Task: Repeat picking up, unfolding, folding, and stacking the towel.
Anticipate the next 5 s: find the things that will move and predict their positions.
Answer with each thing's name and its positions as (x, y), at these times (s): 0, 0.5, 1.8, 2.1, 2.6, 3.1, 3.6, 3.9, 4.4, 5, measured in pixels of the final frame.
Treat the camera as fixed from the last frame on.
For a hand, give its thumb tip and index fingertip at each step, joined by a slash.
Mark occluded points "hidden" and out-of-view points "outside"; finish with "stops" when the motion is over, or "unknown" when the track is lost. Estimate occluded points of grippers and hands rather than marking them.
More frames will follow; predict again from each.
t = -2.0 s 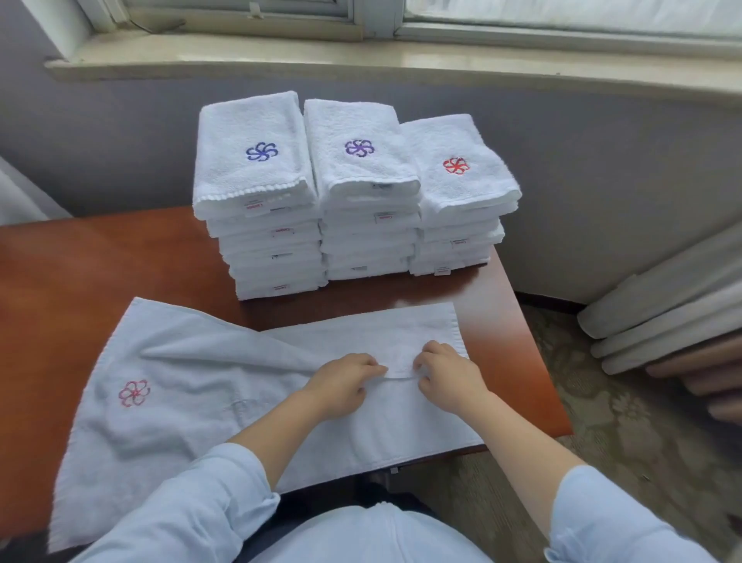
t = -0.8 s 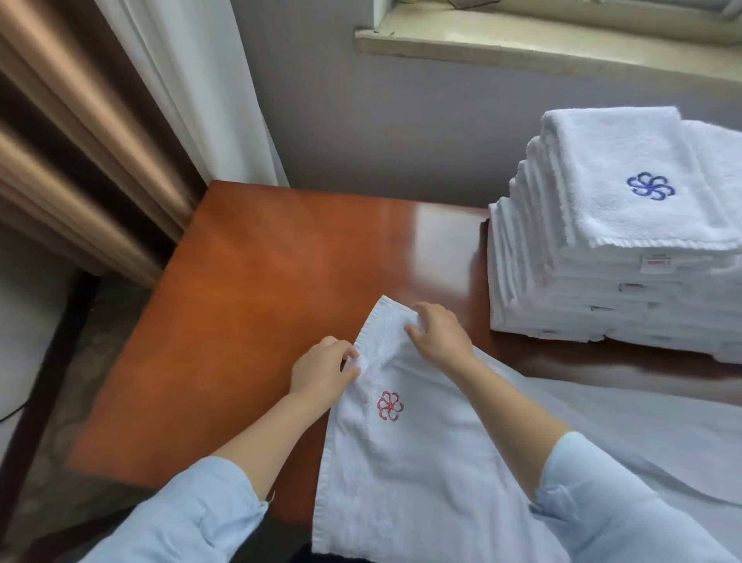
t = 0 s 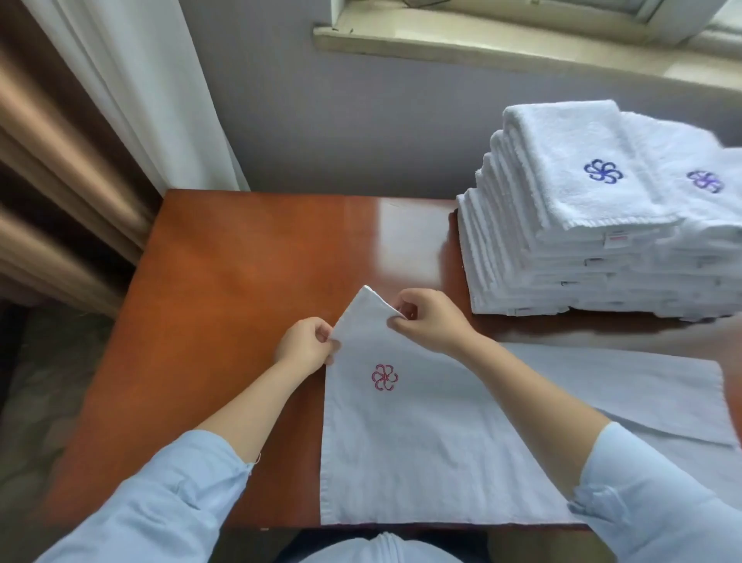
white towel with red flower: (522, 435) (518, 436) (550, 448) (550, 465) (569, 474) (537, 418) (523, 410) (519, 410) (513, 414) (545, 412)
left hand: (334, 340)/(331, 341) (314, 334)/(319, 333) (372, 533)/(368, 464) (354, 525)/(349, 521) (343, 490)/(344, 510) (340, 378)/(338, 385) (378, 388)/(403, 374) (483, 388)/(500, 374) (587, 402)/(580, 383) (592, 380)/(587, 361)
right hand: (396, 322)/(397, 323) (372, 402)/(360, 396) (446, 494)/(446, 443) (474, 531)/(456, 490) (524, 484)/(510, 467) (502, 387)/(480, 366) (485, 394)/(472, 371) (566, 402)/(555, 374) (674, 419)/(642, 390) (697, 392)/(681, 371)

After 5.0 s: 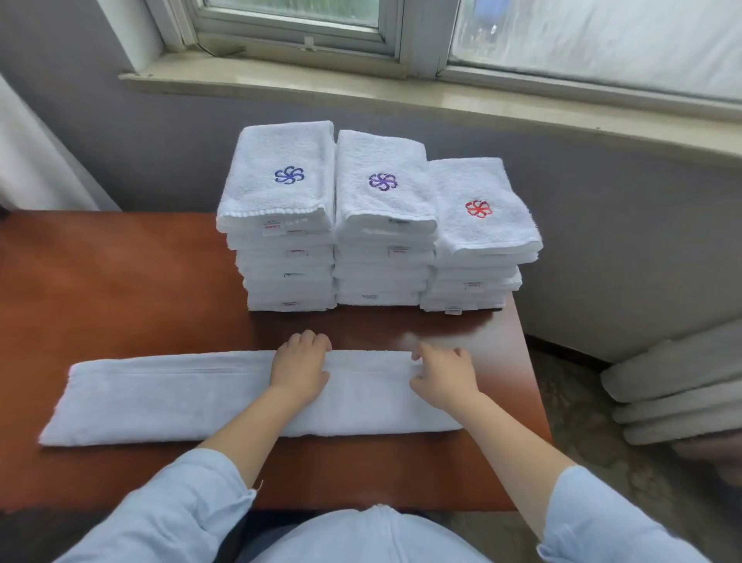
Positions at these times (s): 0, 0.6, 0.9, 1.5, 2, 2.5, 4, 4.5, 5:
white towel with red flower: (261, 395) (267, 394) (263, 394) (213, 399) (194, 394) (204, 397) (284, 426) (263, 434) (264, 427)
left hand: (324, 366)/(327, 349) (366, 427)/(367, 383) (411, 360)/(407, 356) (252, 361)/(256, 359) (230, 369)/(235, 337) (254, 413)/(261, 357) (183, 425)/(212, 423) (126, 477)/(190, 435) (217, 396)/(217, 396)
right hand: (418, 375)/(416, 358) (438, 383)/(438, 370) (413, 356)/(418, 358) (315, 347)/(301, 338) (274, 396)/(282, 355) (279, 424)/(287, 358) (177, 516)/(193, 476) (164, 500)/(174, 486) (251, 451)/(252, 458)

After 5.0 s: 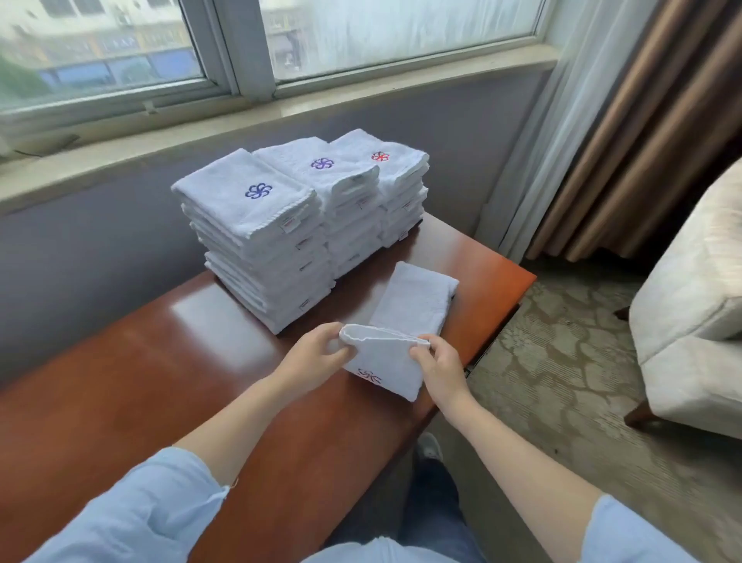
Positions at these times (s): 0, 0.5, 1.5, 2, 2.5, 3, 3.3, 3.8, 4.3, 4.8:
white towel with red flower: (403, 329) (415, 294) (416, 315) (410, 331) (408, 338) (410, 345) (424, 357) (446, 338) (447, 204) (409, 101)
left hand: (355, 346)/(352, 350) (406, 251)/(399, 260) (404, 270)/(400, 268) (444, 308)/(462, 307) (436, 353)/(432, 336) (409, 374)/(392, 356) (413, 393)/(400, 362) (436, 373)/(410, 332) (429, 246)/(416, 194) (393, 127)/(372, 89)
right hand: (410, 347)/(410, 357) (444, 265)/(450, 257) (440, 283)/(440, 279) (471, 280)/(462, 283) (432, 328)/(429, 318) (447, 356)/(428, 332) (465, 368)/(432, 339) (489, 351)/(454, 313) (491, 220)/(455, 184) (446, 107)/(412, 88)

